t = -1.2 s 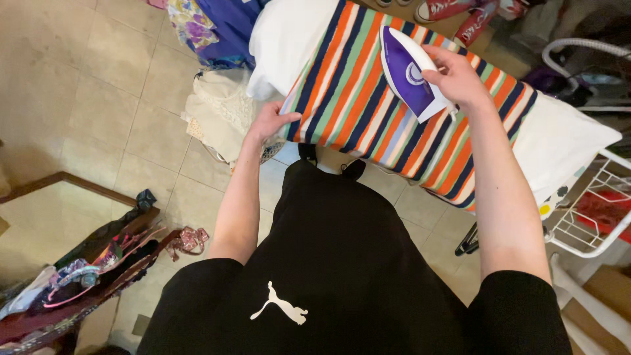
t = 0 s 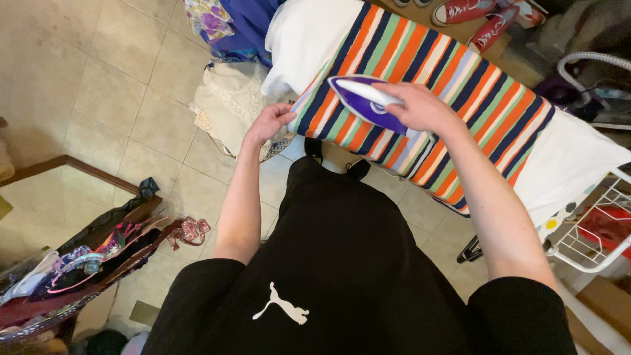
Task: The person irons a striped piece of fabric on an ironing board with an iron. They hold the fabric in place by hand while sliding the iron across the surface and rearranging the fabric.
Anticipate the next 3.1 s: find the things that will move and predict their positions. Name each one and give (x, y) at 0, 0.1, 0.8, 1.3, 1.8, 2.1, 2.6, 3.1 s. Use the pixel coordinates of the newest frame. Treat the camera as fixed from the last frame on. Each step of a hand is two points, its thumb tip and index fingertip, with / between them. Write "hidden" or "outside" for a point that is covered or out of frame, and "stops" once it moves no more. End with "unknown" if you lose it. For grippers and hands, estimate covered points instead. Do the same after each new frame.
purple and white iron: (380, 105) (392, 93) (473, 129) (476, 176) (510, 226) (529, 257) (515, 318) (585, 297)
left hand: (299, 114)/(301, 111) (299, 114)/(300, 111) (297, 111)/(301, 111) (390, 85)/(386, 91) (391, 93)/(384, 99) (422, 114)/(415, 120) (401, 193)/(382, 195) (354, 194)/(343, 200)
right hand: (386, 111)/(370, 90) (398, 97)/(387, 72) (487, 132)/(493, 109) (490, 168)/(488, 169) (526, 228)/(518, 228) (546, 270)/(536, 266) (535, 332)/(520, 331) (614, 310)/(589, 316)

